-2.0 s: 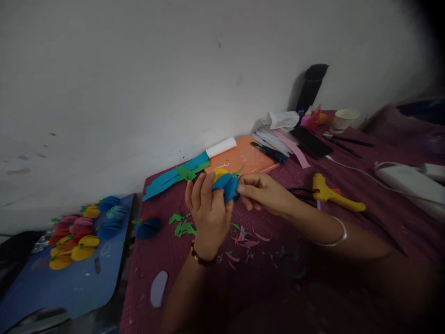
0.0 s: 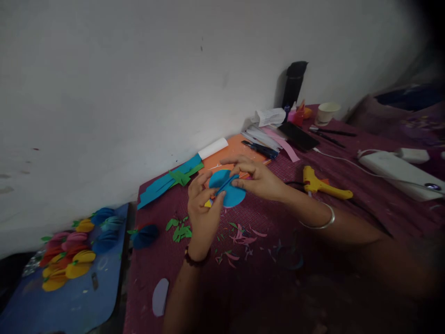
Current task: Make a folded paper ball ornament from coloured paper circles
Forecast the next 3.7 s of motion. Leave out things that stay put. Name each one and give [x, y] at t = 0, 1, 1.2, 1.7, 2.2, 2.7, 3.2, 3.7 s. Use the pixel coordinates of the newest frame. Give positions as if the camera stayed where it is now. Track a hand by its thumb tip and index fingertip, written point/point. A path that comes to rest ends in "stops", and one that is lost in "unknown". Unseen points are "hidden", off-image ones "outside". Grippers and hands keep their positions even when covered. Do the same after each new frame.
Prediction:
blue, purple and yellow paper ball ornament: [227, 187] [238, 208] [238, 208] [235, 212] [236, 214] [236, 215] [235, 220] [241, 198]
yellow hot glue gun: [319, 185] [324, 190] [325, 191] [289, 202] [287, 206] [290, 205] [295, 204] [317, 173]
left hand: [223, 192]/[224, 192] [230, 213]/[235, 206] [230, 214]/[234, 207] [229, 217]/[233, 211] [230, 220]/[235, 214] [230, 222]/[236, 216] [224, 218]/[226, 215] [234, 199]/[233, 197]

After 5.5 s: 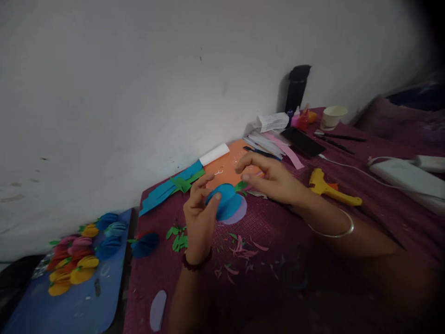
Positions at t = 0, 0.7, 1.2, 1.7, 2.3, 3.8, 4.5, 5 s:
blue, purple and yellow paper ball ornament: [228, 202] [217, 191] [216, 191] [225, 180] [230, 183] [221, 183] [231, 187] [230, 190]
left hand: [220, 193]/[219, 198] [206, 185]/[206, 183] [206, 183]/[212, 182] [198, 183]/[200, 176] [221, 198]/[227, 185] [218, 194]/[222, 196] [230, 203]/[227, 190] [227, 200]/[228, 194]
right hand: [242, 178]/[240, 175] [233, 186]/[235, 188] [228, 198]/[233, 194] [233, 178]/[237, 181] [235, 180]/[242, 181] [238, 185]/[232, 173] [236, 183]/[234, 183] [229, 206]/[232, 191]

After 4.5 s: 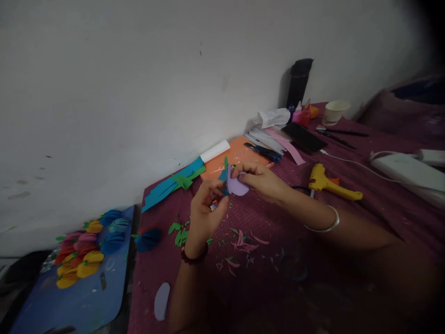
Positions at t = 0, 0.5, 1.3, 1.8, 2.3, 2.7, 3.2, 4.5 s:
blue, purple and yellow paper ball ornament: [232, 182] [231, 184] [228, 179] [223, 180] [221, 180] [223, 180] [220, 180] [224, 182]
left hand: [230, 197]/[228, 185] [228, 195]/[229, 189] [225, 190]/[226, 188] [218, 185]/[220, 191] [219, 186]/[217, 188] [222, 188]/[220, 186] [220, 189]/[220, 198] [228, 191]/[231, 197]
right hand: [236, 178]/[234, 178] [230, 200]/[232, 186] [230, 189]/[234, 191] [230, 191]/[233, 194] [231, 192]/[235, 196] [234, 188]/[237, 192] [229, 193]/[228, 191] [233, 186]/[234, 191]

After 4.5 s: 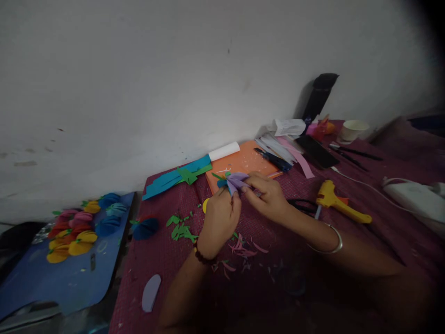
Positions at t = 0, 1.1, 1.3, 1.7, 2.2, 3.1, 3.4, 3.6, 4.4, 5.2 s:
left hand: [236, 192]/[239, 199] [237, 191]/[241, 191] [230, 185]/[235, 187] [223, 183]/[229, 193] [222, 182]/[228, 196] [224, 183]/[231, 195] [224, 183]/[232, 197] [228, 186]/[228, 200] [242, 193]/[236, 184] [237, 190]/[235, 195]
right hand: [243, 188]/[243, 193] [244, 185]/[246, 190] [241, 191]/[240, 189] [238, 200]/[239, 191] [239, 198]/[239, 193] [238, 201]/[239, 197] [241, 193]/[242, 196] [242, 190]/[245, 192] [246, 186]/[250, 188] [244, 191]/[247, 195]

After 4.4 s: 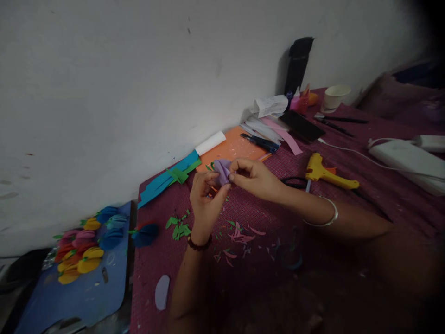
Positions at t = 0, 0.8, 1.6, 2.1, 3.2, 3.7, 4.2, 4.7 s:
blue, purple and yellow paper ball ornament: [222, 172] [221, 173] [219, 172] [217, 177] [222, 174] [224, 173] [219, 172] [231, 181]
left hand: [228, 185]/[220, 177] [222, 183]/[221, 188] [221, 184]/[219, 188] [230, 191]/[227, 202] [220, 184]/[222, 195] [227, 184]/[221, 199] [221, 182]/[219, 192] [228, 196]/[226, 200]
right hand: [229, 177]/[234, 179] [229, 182]/[233, 186] [230, 185]/[230, 190] [230, 185]/[228, 186] [230, 176]/[235, 181] [230, 168]/[238, 173] [228, 178]/[234, 180] [243, 186]/[249, 189]

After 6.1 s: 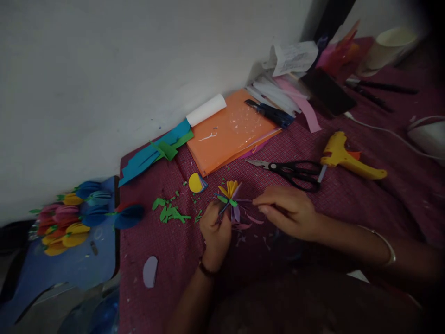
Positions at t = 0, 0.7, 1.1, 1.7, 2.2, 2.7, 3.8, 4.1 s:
blue, purple and yellow paper ball ornament: [231, 200] [243, 213] [247, 224] [239, 215] [243, 216] [243, 211] [245, 208] [239, 210]
left hand: [228, 209]/[231, 216] [240, 218]/[242, 218] [246, 227]/[248, 232] [236, 217]/[237, 224] [244, 227]/[246, 223] unknown
right hand: [259, 209]/[253, 211] [252, 213]/[248, 215] [250, 221]/[249, 224] [256, 219]/[255, 214] [252, 218]/[252, 220] [258, 212]/[252, 213] [252, 203]/[254, 204] [267, 197]/[260, 199]

